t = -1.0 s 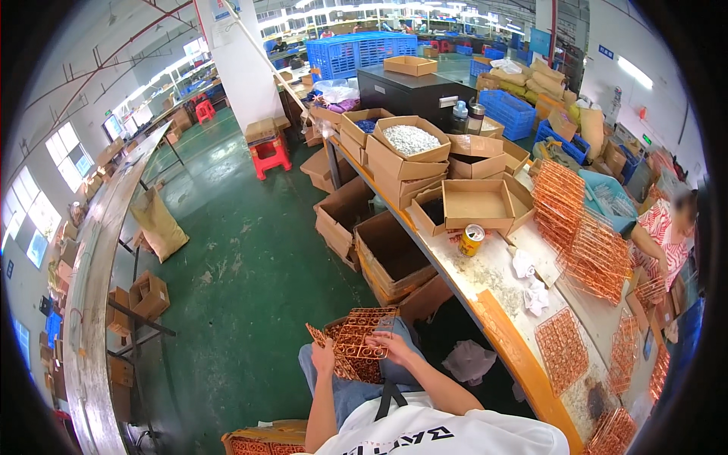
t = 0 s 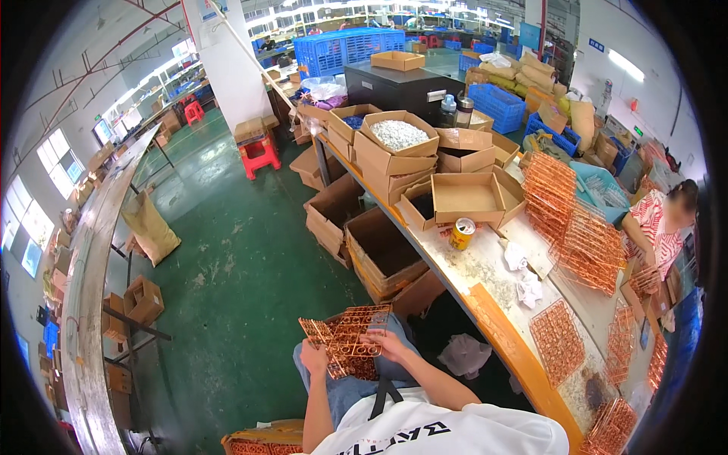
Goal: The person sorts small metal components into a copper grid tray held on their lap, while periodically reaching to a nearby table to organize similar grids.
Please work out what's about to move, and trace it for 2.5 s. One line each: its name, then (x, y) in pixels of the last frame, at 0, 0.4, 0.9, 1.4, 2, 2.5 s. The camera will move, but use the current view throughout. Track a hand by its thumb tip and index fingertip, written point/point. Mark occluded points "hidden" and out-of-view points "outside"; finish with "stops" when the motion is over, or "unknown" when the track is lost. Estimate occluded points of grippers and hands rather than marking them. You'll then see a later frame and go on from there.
copper grid frame: (359, 330) (360, 327) (363, 325) (354, 323) (339, 327) (321, 330)
right hand: (371, 335)/(368, 332) (372, 334)/(369, 330) (365, 341)/(367, 325) (364, 344)/(363, 340) (352, 341)/(351, 339) (345, 338)/(342, 336)

